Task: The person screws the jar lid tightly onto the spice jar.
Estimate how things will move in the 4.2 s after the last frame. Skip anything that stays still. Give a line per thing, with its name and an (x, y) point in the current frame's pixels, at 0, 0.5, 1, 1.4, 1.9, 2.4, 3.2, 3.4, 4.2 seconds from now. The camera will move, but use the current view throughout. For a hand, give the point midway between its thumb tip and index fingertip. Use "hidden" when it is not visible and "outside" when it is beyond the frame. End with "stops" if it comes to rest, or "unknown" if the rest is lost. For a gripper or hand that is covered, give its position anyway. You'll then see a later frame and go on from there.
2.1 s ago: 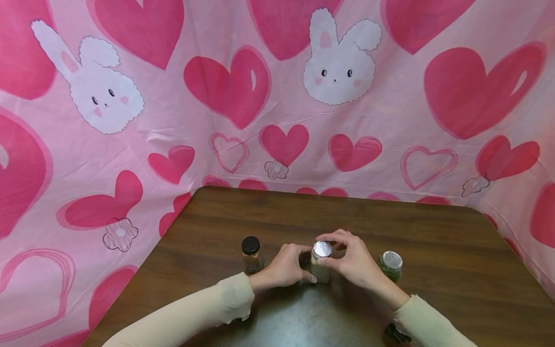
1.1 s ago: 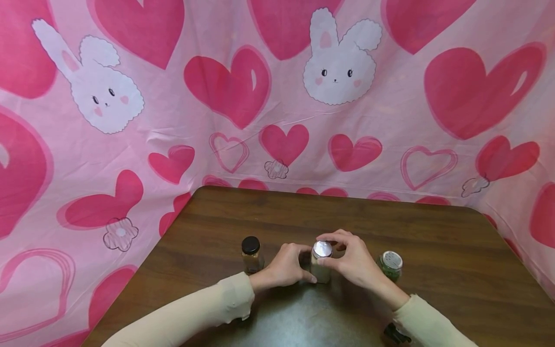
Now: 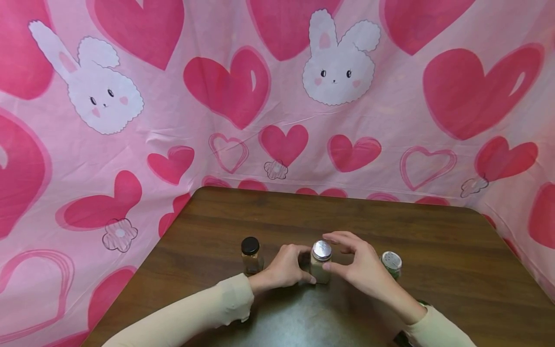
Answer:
left hand: (318, 272) (318, 266) (312, 262) (307, 259) (326, 273) (350, 282) (367, 286) (366, 286) (374, 285)
right hand: (323, 254) (332, 257) (338, 259) (344, 262) (351, 265) (358, 269) (370, 275) (375, 277) (399, 279)

